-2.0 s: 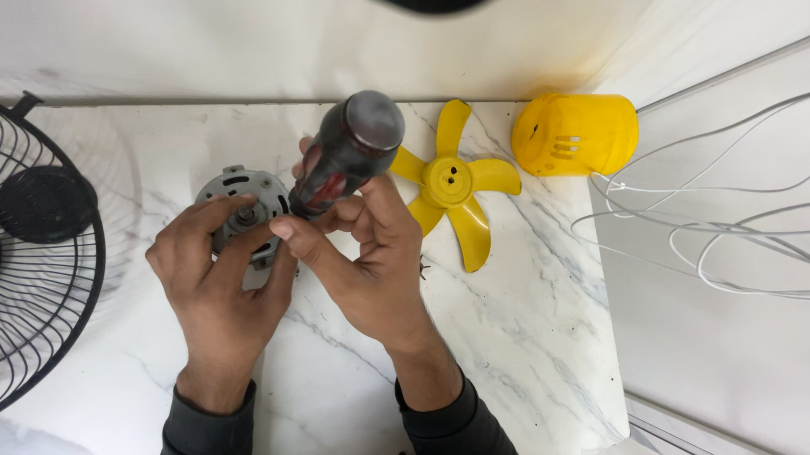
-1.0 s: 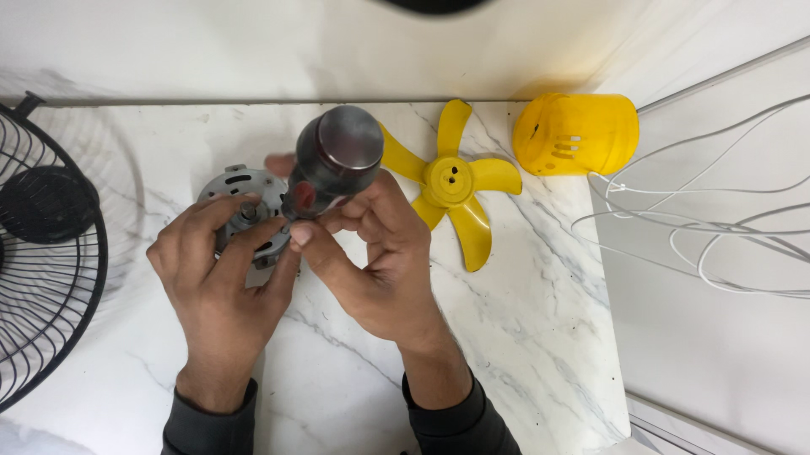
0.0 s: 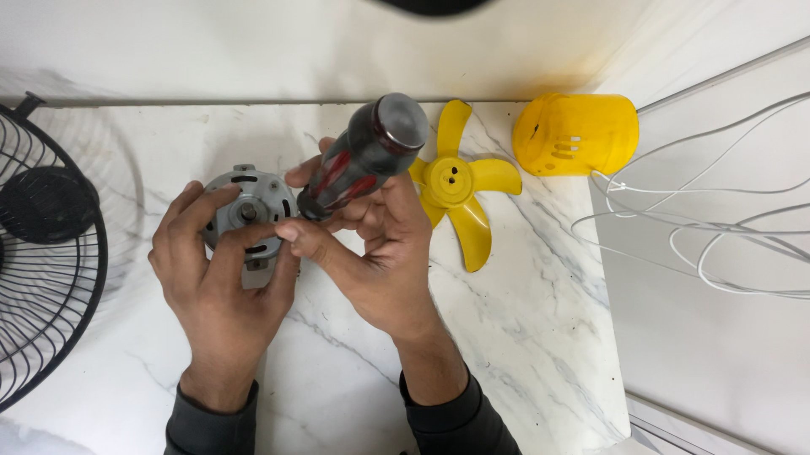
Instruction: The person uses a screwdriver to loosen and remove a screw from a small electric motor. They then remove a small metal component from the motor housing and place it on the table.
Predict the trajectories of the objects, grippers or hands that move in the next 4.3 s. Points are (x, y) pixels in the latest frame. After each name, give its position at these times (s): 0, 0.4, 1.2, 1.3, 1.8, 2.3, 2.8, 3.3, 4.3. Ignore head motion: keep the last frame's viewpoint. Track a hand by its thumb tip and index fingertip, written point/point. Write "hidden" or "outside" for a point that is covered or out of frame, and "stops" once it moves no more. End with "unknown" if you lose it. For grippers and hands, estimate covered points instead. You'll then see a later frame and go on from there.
red and black screwdriver: (342, 177) (330, 180) (331, 175) (330, 162) (346, 156) (327, 178) (326, 184) (319, 171) (283, 185)
right hand: (287, 228)/(329, 150) (283, 232)/(316, 148) (284, 232)/(313, 155) (298, 236)/(318, 162) (305, 221)/(329, 156) (290, 233)/(323, 186) (283, 240)/(310, 177) (293, 233)/(316, 177) (267, 250)/(280, 193)

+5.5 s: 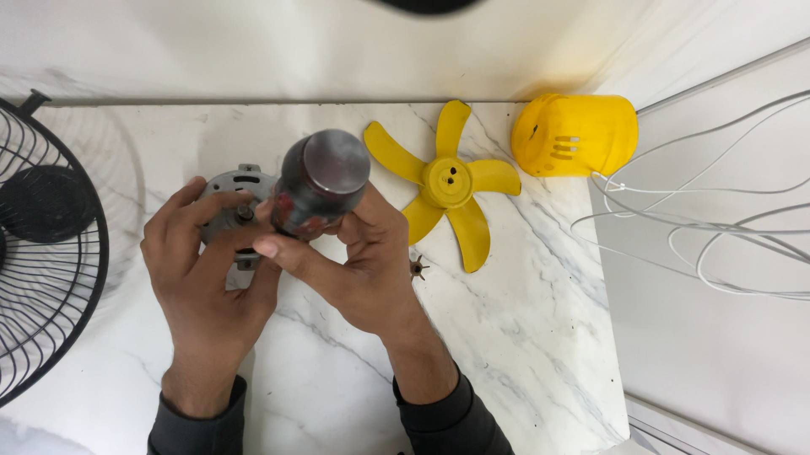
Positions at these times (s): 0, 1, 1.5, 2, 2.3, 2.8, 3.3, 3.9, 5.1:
red and black screwdriver: (305, 202) (302, 199) (397, 155) (404, 163) (375, 168) (384, 161) (378, 165) (347, 170) (281, 182)
small grey electric motor: (243, 214) (239, 217) (237, 210) (237, 204) (231, 201) (227, 200) stops
left hand: (277, 244)/(265, 231) (273, 243)/(264, 245) (282, 250)/(243, 227) (242, 247)/(236, 238) (209, 241)/(227, 230) (277, 250)/(230, 213) (270, 247)/(242, 205) (280, 244)/(231, 193) (280, 244)/(240, 199)
right hand: (265, 249)/(283, 200) (261, 257)/(286, 204) (345, 194)/(376, 151) (402, 188)/(387, 173) (367, 196)/(360, 173) (369, 193)/(374, 165) (359, 201)/(356, 166) (320, 206)/(319, 158) (287, 226)/(297, 177)

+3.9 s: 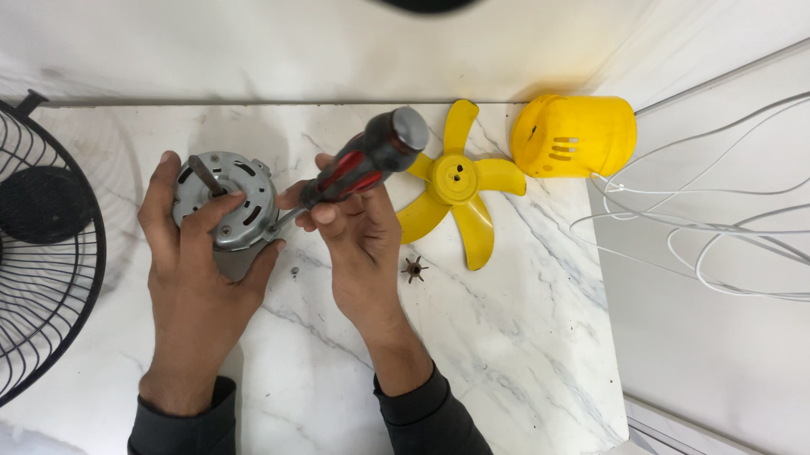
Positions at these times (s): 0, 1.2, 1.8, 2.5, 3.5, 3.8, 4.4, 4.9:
red and black screwdriver: (348, 174) (284, 186) (333, 188) (345, 175) (328, 202) stops
small grey electric motor: (225, 201) (227, 204) (222, 203) (224, 207) (211, 193) stops
left hand: (282, 246)/(234, 196) (282, 246)/(243, 202) (276, 249)/(209, 197) (262, 249)/(246, 231) (246, 251)/(236, 232) (249, 260)/(239, 235) (239, 256)/(234, 240) (240, 259)/(236, 249)
right hand: (321, 209)/(321, 163) (289, 229)/(300, 181) (301, 225)/(310, 198) (335, 194)/(346, 192) (258, 249)/(259, 224) (256, 247)/(272, 212) (265, 239)/(270, 221) (260, 235)/(267, 221)

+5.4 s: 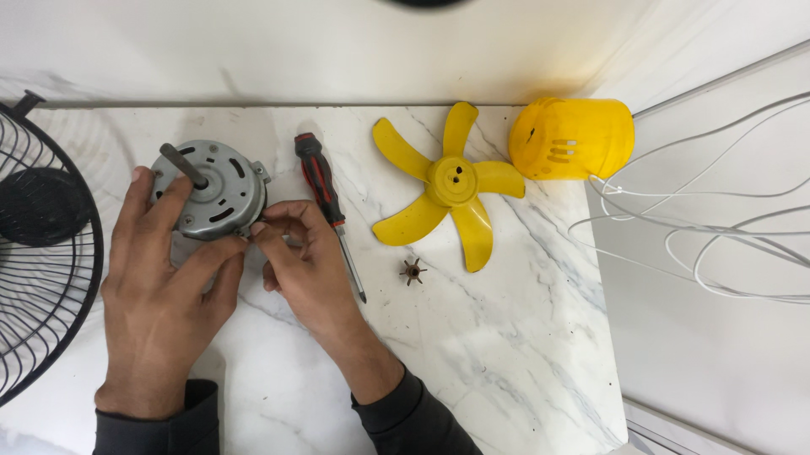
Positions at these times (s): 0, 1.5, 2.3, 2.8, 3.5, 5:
left hand: (239, 246)/(234, 238) (236, 241)/(243, 226) (242, 239)/(232, 236) (238, 238)/(219, 237) (241, 239)/(242, 222) (238, 242)/(243, 227)
right hand: (261, 227)/(264, 215) (264, 225)/(262, 217) (262, 223)/(260, 216) (267, 225)/(260, 218) (279, 225)/(271, 220) (280, 223)/(272, 222)

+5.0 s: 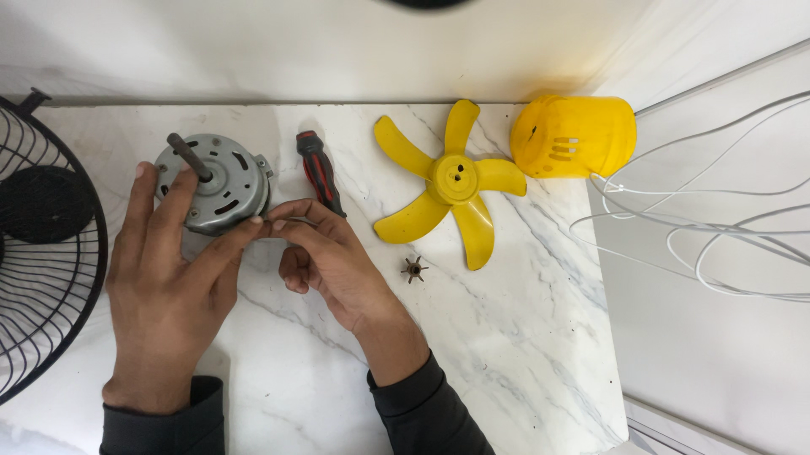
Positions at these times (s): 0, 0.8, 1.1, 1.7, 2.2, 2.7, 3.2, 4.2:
left hand: (240, 242)/(245, 227) (240, 237)/(233, 226) (243, 238)/(229, 233) (247, 241)/(232, 230) (240, 232)/(210, 228) (256, 228)/(225, 238) (243, 228)/(223, 236) (239, 229)/(218, 246)

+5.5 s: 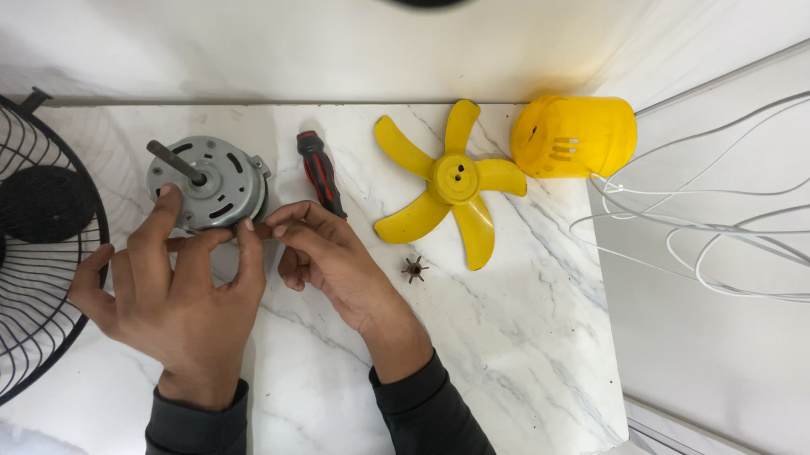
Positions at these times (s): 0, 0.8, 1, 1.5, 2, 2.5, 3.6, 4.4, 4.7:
left hand: (228, 245)/(213, 250) (226, 247)/(209, 251) (224, 241)/(204, 252) (229, 235)/(195, 252) (223, 233)/(203, 246) (223, 235)/(196, 241) (222, 231)/(198, 243) stops
right hand: (282, 228)/(271, 226) (278, 228)/(265, 231) (268, 232)/(256, 233) stops

